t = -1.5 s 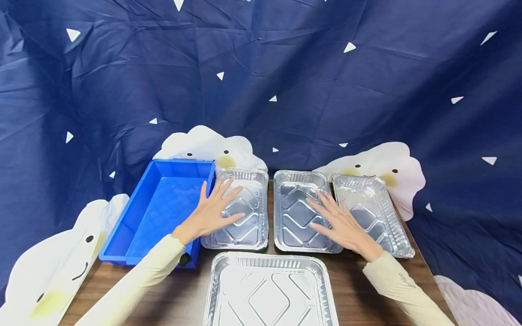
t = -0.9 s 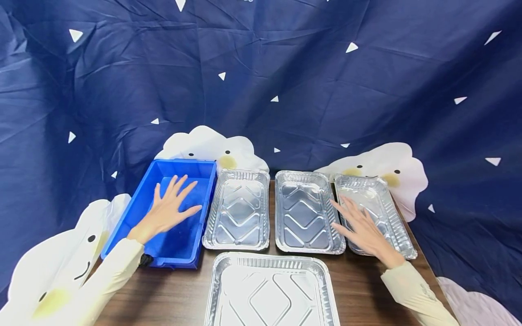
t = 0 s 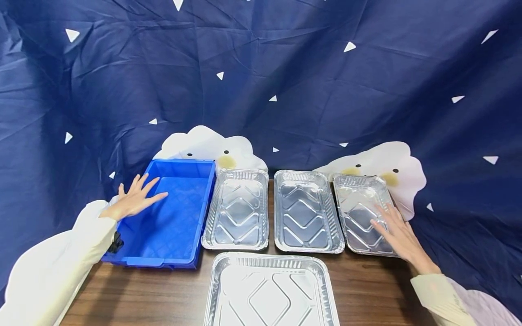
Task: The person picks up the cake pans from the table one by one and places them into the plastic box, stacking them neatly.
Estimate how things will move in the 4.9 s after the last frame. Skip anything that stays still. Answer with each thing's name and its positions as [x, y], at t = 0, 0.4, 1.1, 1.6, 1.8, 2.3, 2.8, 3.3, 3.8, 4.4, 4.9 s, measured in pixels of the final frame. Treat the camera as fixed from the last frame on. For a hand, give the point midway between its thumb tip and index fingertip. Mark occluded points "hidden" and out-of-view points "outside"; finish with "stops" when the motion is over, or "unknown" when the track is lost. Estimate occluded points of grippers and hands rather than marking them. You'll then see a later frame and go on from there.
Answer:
aluminum foil cake pan: [370, 214] [370, 214] [370, 214] [371, 215] [371, 215] [376, 215] [365, 211] [344, 206] [316, 209] [284, 204] [247, 198]
right hand: [380, 213] [396, 215] [408, 223] [408, 223] [409, 224] [415, 225] [405, 218] [383, 213] [357, 210] [322, 201] [284, 195]

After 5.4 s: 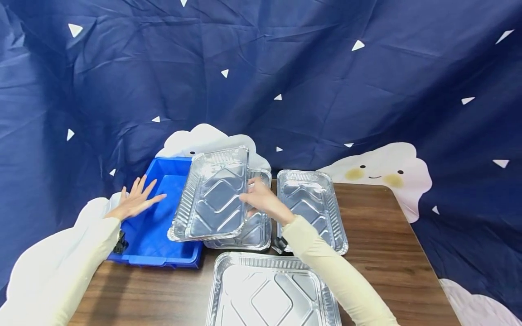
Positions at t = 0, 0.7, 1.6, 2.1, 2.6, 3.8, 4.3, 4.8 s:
aluminum foil cake pan: [214, 195] [177, 203] [172, 208] stops
right hand: [251, 191] [211, 196] [197, 212] [193, 218] [217, 206] [286, 203] [310, 206] [332, 206]

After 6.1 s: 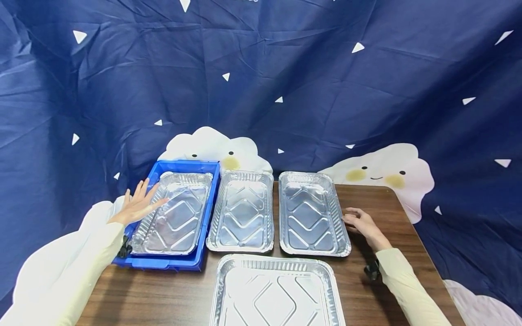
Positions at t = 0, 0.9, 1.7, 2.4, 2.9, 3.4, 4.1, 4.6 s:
aluminum foil cake pan: [312, 214] [312, 214] [312, 212] [278, 201] [247, 197] [217, 194] [189, 203] [175, 207]
right hand: [351, 213] [344, 213] [347, 210] [318, 195] [288, 187] [258, 184] [228, 189] [211, 198]

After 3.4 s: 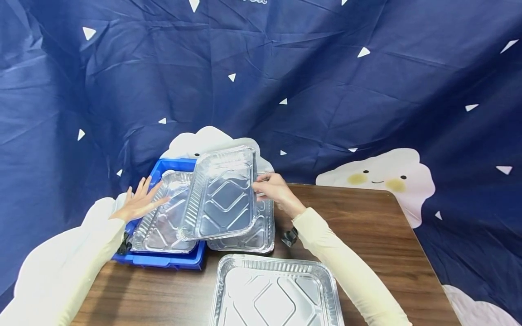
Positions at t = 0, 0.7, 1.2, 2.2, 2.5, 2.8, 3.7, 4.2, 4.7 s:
aluminum foil cake pan: [220, 194] [191, 202] [177, 206] [174, 206] stops
right hand: [261, 184] [231, 189] [214, 197] [206, 203] [208, 203] [209, 202] [239, 207] [259, 203] [270, 206]

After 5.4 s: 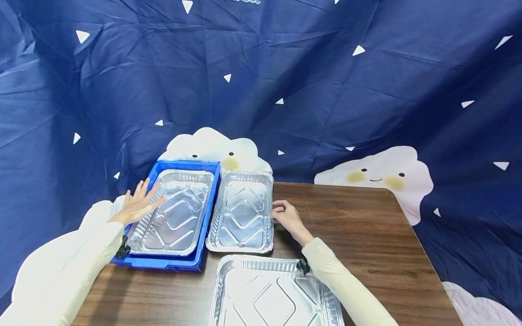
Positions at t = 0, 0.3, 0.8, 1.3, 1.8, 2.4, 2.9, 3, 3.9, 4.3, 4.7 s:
aluminum foil cake pan: [241, 212] [241, 212] [241, 212] [242, 212] [243, 213] [243, 213] [247, 207] [247, 206] [226, 198] [214, 197] [202, 198]
right hand: [278, 209] [279, 211] [279, 213] [277, 213] [277, 212] [279, 211] [285, 206] [285, 205] [265, 192] [254, 188] [241, 188]

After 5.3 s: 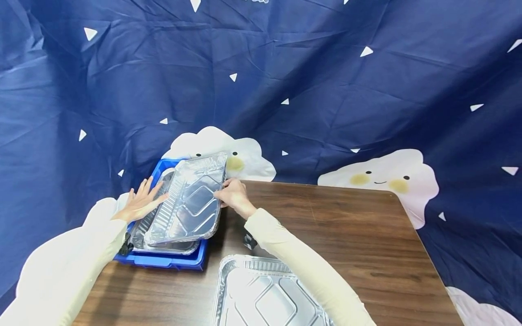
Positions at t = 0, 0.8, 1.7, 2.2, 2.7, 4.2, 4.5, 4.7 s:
aluminum foil cake pan: [190, 201] [177, 203] [173, 206] stops
right hand: [225, 192] [212, 198] [207, 199] [206, 203] [207, 208] [272, 261] [275, 266] [276, 266]

